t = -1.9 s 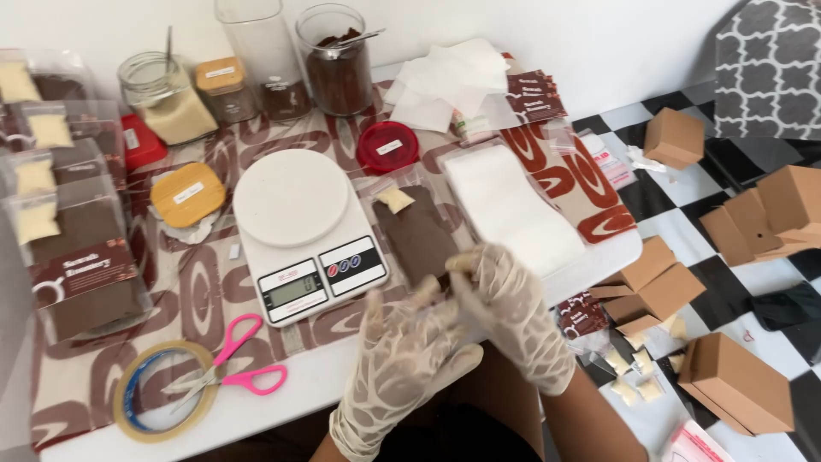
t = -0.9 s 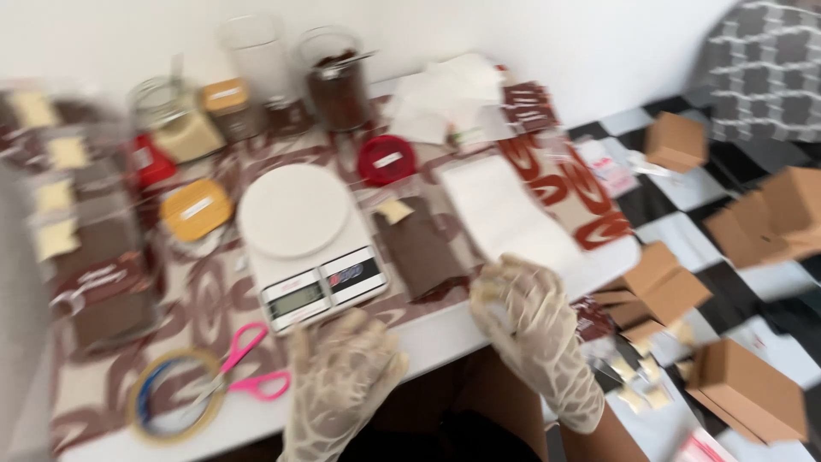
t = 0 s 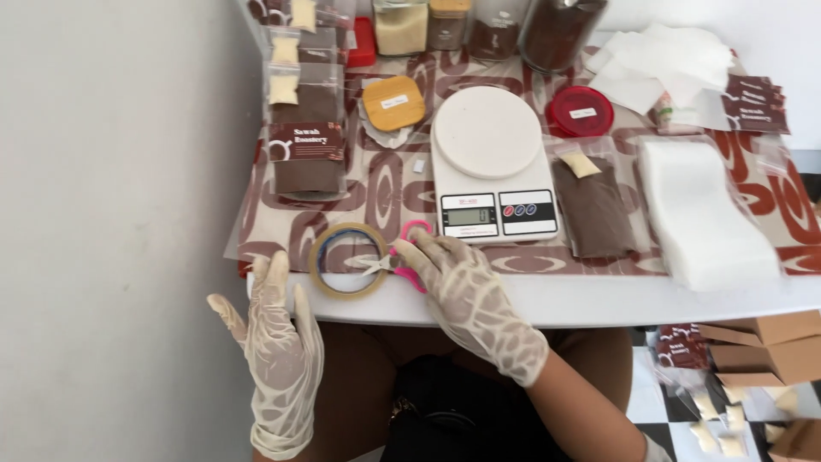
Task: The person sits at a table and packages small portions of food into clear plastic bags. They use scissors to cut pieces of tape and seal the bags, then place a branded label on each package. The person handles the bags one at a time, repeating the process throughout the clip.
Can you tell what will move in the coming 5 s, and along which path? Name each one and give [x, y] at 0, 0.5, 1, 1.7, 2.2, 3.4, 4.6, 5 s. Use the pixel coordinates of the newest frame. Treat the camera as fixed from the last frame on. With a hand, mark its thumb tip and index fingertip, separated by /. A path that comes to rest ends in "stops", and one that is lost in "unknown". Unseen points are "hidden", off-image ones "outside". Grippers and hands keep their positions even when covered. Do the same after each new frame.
pink-handled scissors: [399, 262] [410, 280] [469, 301] [438, 295] [424, 297] [426, 354] stops
roll of clear tape: [349, 259] [349, 259] [349, 259] [349, 259] [345, 264] [421, 291] [407, 262] [408, 266]
left hand: [290, 287]/[278, 265] [282, 286]/[267, 260] [338, 290]/[301, 262] [323, 310]/[286, 283] [369, 301]/[350, 276] [346, 293]/[306, 235] [441, 281]/[419, 266] [436, 280]/[423, 268]
right hand: [428, 279]/[401, 242] [422, 313]/[427, 252] [481, 321]/[483, 271] [490, 322]/[455, 290] [479, 312]/[480, 278] [446, 286]/[449, 251] [446, 268]/[447, 246] [445, 257]/[445, 249]

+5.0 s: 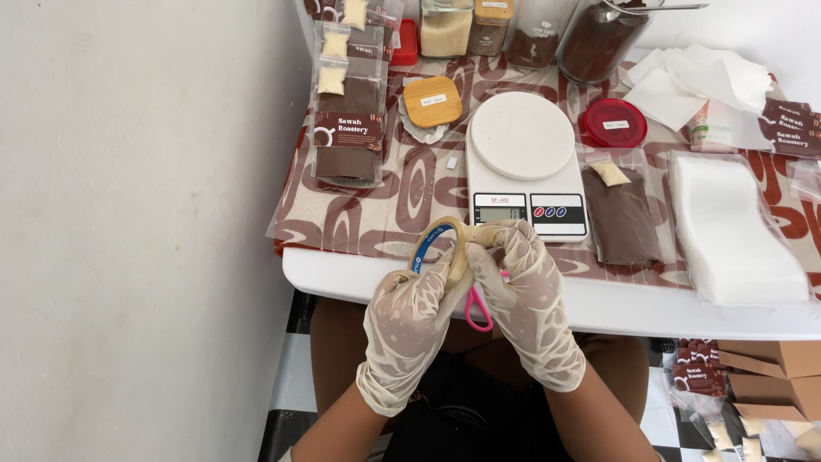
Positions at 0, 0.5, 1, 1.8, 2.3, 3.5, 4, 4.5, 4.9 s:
pink-handled scissors: [477, 302] [477, 302] [477, 302] [477, 302] [477, 302] [517, 298] [536, 274] [451, 257] [473, 254]
roll of clear tape: [439, 253] [422, 248] [453, 305] [424, 301] hidden [441, 330] [445, 348] [406, 254] [377, 241]
left hand: [464, 269]/[454, 256] [438, 268]/[428, 242] [450, 257]/[433, 233] [416, 256]/[398, 259] [433, 300]/[421, 286] [419, 287]/[466, 305] [438, 230]/[412, 269] [343, 239]/[362, 161] [345, 224]/[331, 186]
right hand: [475, 246]/[476, 239] [454, 259]/[449, 249] [449, 238]/[449, 230] [408, 343]/[416, 289] [399, 328]/[396, 314] [542, 334]/[496, 272] [558, 272]/[532, 268] [485, 298]/[495, 277] [360, 283]/[370, 199]

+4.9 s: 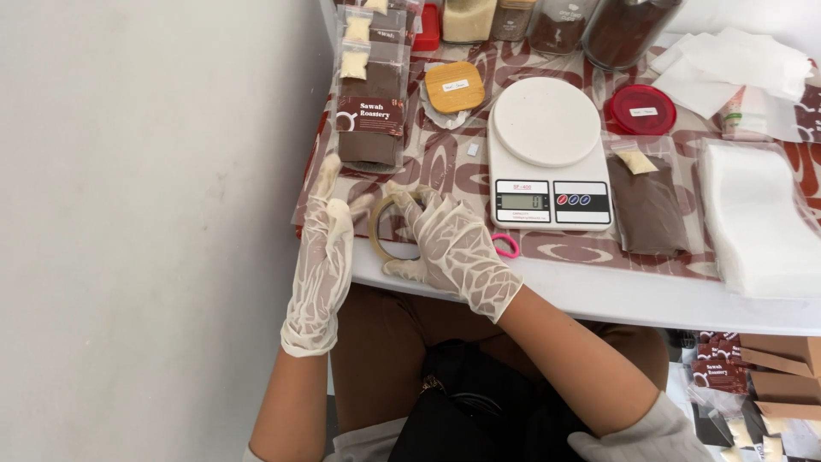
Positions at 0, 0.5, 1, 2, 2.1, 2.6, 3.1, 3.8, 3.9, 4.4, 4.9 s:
clear bag of brown powder with small sachet: [649, 201] [649, 201] [649, 201] [649, 201] [646, 209] [646, 204] [682, 198] [744, 200] [745, 196] [712, 204] [726, 205]
left hand: [369, 211]/[355, 173] [312, 230]/[296, 200] [428, 220]/[420, 178] [606, 270]/[630, 205] [614, 271]/[633, 207] [603, 266]/[623, 210] [655, 171]/[626, 130] [714, 134]/[711, 132] [711, 130]/[707, 130] [726, 128]/[721, 135] [724, 134]/[721, 135]
right hand: [384, 270]/[395, 186] [385, 266]/[390, 191] [467, 241]/[474, 208] [644, 162]/[659, 129] [616, 169]/[651, 129] [612, 92]/[644, 127] [680, 130]/[654, 82] [745, 117]/[751, 116] [759, 106]/[757, 104] [688, 92]/[683, 99] [758, 141]/[772, 147]

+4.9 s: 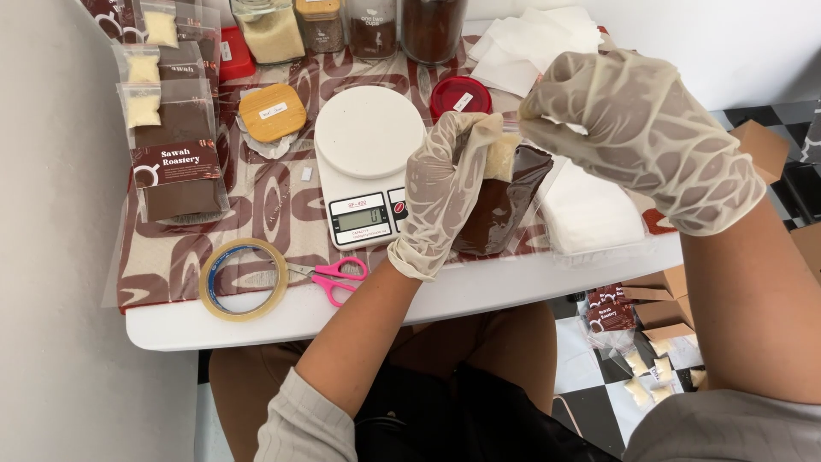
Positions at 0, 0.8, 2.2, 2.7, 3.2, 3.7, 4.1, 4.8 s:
clear bag of brown powder with small sachet: [500, 195] [498, 196] [506, 190] [505, 187] [505, 188] [507, 188] [503, 187] [505, 178]
left hand: [489, 124]/[494, 123] [499, 132]/[507, 127] [504, 131]/[503, 132] [478, 137]/[504, 130] [477, 140]/[494, 128] [478, 146]/[493, 128] [449, 136]/[478, 113] [474, 135]/[469, 104]
right hand: [523, 124]/[541, 126] [658, 84]/[601, 63] [510, 120]/[529, 114] [523, 116]/[547, 75] [549, 126]/[554, 105] [534, 111]/[521, 104] [521, 117]/[528, 139] [497, 125]/[502, 119]

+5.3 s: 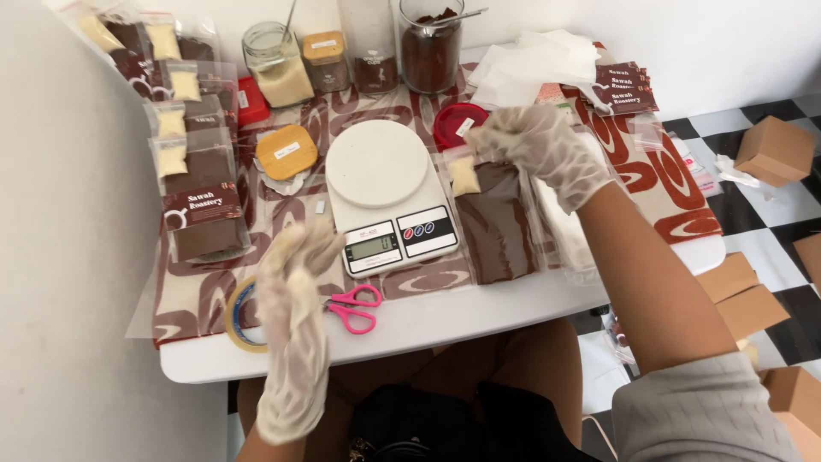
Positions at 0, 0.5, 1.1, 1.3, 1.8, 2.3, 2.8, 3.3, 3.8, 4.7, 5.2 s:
maroon Sawah Roastery label card: hidden hidden hidden hidden hidden hidden hidden hidden hidden [631, 98] [655, 101]
left hand: [297, 277]/[302, 228] [233, 356]/[175, 304] [158, 327]/[110, 317] [186, 325]/[132, 308] [150, 303]/[125, 287] [77, 348]/[73, 307] [292, 368]/[202, 303] [397, 353]/[323, 276] [408, 336]/[366, 263] [390, 337]/[372, 284] [388, 336]/[377, 287]
right hand: [469, 141]/[476, 147] [483, 229]/[496, 196] [344, 304]/[348, 265] [341, 305]/[353, 258] [372, 297]/[384, 243] [379, 284]/[404, 230] [380, 288]/[403, 233] [400, 280]/[403, 235] [578, 215]/[581, 217] [650, 117]/[658, 115] [663, 108]/[677, 134]

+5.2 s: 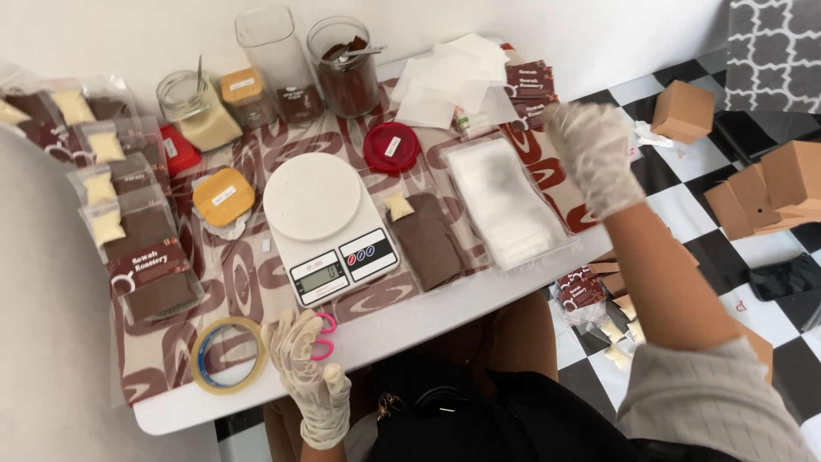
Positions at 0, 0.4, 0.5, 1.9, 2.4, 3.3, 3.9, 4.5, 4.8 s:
maroon Sawah Roastery label card: [539, 118] [422, 250] [422, 246] [424, 234] stops
left hand: [328, 373]/[317, 325] [328, 372]/[320, 326] [328, 373]/[319, 328] [360, 351]/[343, 369] [284, 392]/[294, 337] [208, 390]/[262, 287] [392, 314]/[381, 338] [394, 310]/[375, 339] [394, 308]/[373, 341]
right hand: [549, 121]/[562, 144] [453, 261]/[423, 239] [449, 261]/[424, 237] [366, 346]/[396, 350] [373, 335]/[379, 333] [337, 364]/[335, 349] [396, 345]/[391, 323] [391, 342]/[398, 336] [394, 344]/[401, 340]

